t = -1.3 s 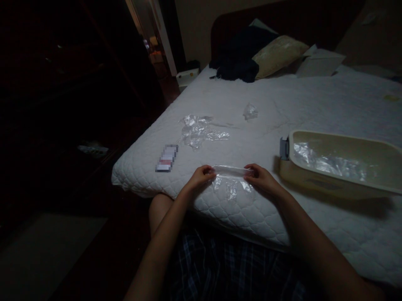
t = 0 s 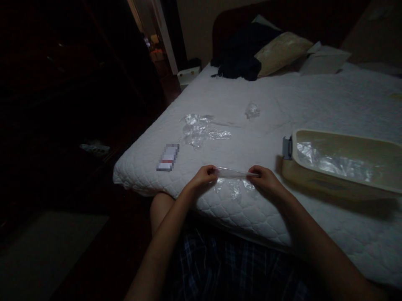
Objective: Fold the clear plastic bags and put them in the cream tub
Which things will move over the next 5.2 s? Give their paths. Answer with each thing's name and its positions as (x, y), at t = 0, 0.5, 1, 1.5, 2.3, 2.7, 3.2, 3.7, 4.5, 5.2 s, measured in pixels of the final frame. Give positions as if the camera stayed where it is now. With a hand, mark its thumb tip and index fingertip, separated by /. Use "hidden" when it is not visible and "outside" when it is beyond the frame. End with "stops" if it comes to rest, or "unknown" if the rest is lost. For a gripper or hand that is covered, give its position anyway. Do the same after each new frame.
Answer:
clear plastic bag: (234, 180) (233, 187) (232, 188) (228, 190) (234, 189) (230, 185) (231, 187) (232, 187) (232, 182) (229, 172)
left hand: (218, 178)/(218, 174) (212, 183)/(219, 179) (216, 189)/(218, 189) (224, 190)/(225, 191) (212, 183)/(215, 181) (216, 194)/(217, 193) (221, 203)/(224, 203) (219, 189)/(225, 185) (226, 187)/(227, 185) (225, 180)/(223, 184)
right hand: (251, 178)/(249, 176) (257, 190)/(251, 186) (257, 195)/(250, 193) (235, 188)/(234, 189) (255, 194)/(256, 193) (244, 172)/(242, 172) (238, 167)/(233, 162) (244, 190)/(236, 186) (241, 190)/(236, 186) (237, 178)/(239, 177)

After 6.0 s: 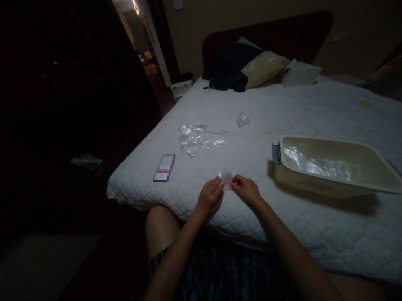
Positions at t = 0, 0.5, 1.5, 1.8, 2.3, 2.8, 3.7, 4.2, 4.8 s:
clear plastic bag: (225, 181) (226, 181) (228, 182) (235, 182) (311, 153) (299, 155) (297, 157) hidden hidden
left hand: (221, 193)/(225, 186) (222, 190)/(226, 185) (222, 185)/(220, 180) (206, 176)/(210, 176) (203, 177)/(206, 177) stops
right hand: (231, 183)/(233, 184) (232, 182)/(233, 184) (231, 186)/(231, 187) (241, 178)/(241, 182) (321, 150)/(316, 154) (295, 153)/(300, 157) (296, 147)/(300, 146) (275, 154)/(275, 150) (282, 142)/(279, 136)

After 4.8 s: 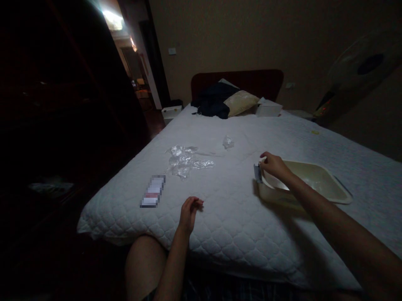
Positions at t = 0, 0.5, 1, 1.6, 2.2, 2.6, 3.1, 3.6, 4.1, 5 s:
clear plastic bag: (202, 164) (202, 164) (202, 164) (198, 170) (210, 183) (221, 187) (220, 194) (214, 196) (213, 203) (211, 196)
left hand: (193, 198)/(197, 200) (194, 196)/(197, 200) (185, 189)/(186, 191) (185, 189)/(186, 190) (184, 189)/(186, 191) (188, 187)/(190, 191) (200, 185)/(208, 187) (207, 192)/(206, 192) (202, 190)/(203, 190) (202, 188)/(205, 190)
right hand: (262, 163)/(259, 159) (216, 187)/(215, 185) (208, 176)/(206, 172) (207, 178)/(207, 173) (218, 187)/(218, 190) (226, 186)/(224, 186) (222, 194)/(219, 187) (219, 197)/(215, 188) (223, 186)/(218, 183) (220, 195)/(216, 192)

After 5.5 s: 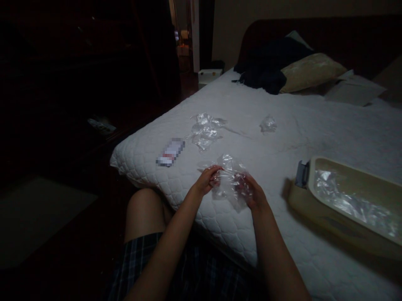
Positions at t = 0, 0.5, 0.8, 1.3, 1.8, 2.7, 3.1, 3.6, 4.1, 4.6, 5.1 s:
clear plastic bag: (229, 180) (231, 180) (241, 185) (229, 200) (228, 200) (225, 182) (223, 183) (224, 184) (221, 186) (221, 189) (234, 188)
left hand: (220, 167)/(222, 170) (207, 161)/(217, 168) (205, 160)/(217, 167) (218, 166)/(225, 182) (226, 175)/(228, 179) (211, 164)/(220, 162) (210, 163)/(221, 161) (213, 166)/(222, 162) (213, 167)/(223, 162) (213, 168)/(224, 165) (219, 174)/(229, 173)
right hand: (244, 176)/(241, 175) (249, 175)/(251, 173) (259, 178)/(254, 178) (240, 181)/(240, 171) (238, 180)/(237, 171) (254, 174)/(250, 168) (252, 174)/(246, 168) (251, 173)/(247, 171) (251, 171)/(244, 173) (240, 178)/(239, 176) (256, 178)/(252, 173)

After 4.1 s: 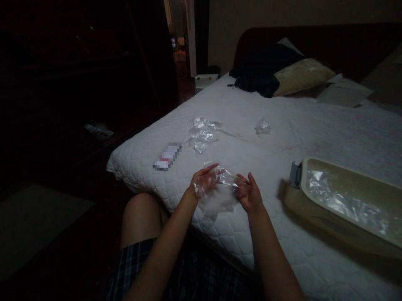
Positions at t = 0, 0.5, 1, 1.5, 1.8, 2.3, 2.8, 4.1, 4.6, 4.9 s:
clear plastic bag: (217, 189) (216, 192) (230, 191) (229, 212) (237, 214) (229, 195) (231, 193) (232, 196) (231, 195) (231, 193)
left hand: (209, 170)/(218, 164) (209, 171)/(220, 167) (215, 176)/(224, 176) (221, 197)/(231, 190) (223, 186)/(232, 175) (220, 169)/(218, 174) (219, 169)/(212, 168) (186, 175)/(187, 177) (188, 180)/(191, 178) (197, 191)/(203, 186)
right hand: (246, 173)/(239, 175) (235, 180)/(235, 179) (251, 180)/(247, 175) (255, 206)/(254, 202) (261, 199)/(256, 181) (245, 178)/(245, 177) (251, 174)/(254, 170) (198, 207)/(198, 206) (197, 198)/(195, 199) (201, 191)/(199, 192)

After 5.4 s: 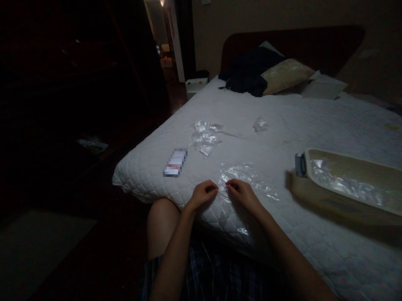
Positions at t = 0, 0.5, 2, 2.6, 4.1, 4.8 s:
clear plastic bag: (243, 194) (243, 194) (241, 189) (244, 194) (236, 190) (236, 194)
left hand: (216, 190)/(218, 190) (217, 189)/(219, 183) (281, 204)/(279, 201) (253, 180)/(252, 182) (213, 171)/(213, 175) (221, 173)/(219, 173)
right hand: (228, 186)/(225, 186) (232, 185)/(229, 184) (279, 182)/(276, 183) (279, 182)/(275, 183) (258, 177)/(257, 176) (246, 180)/(250, 172)

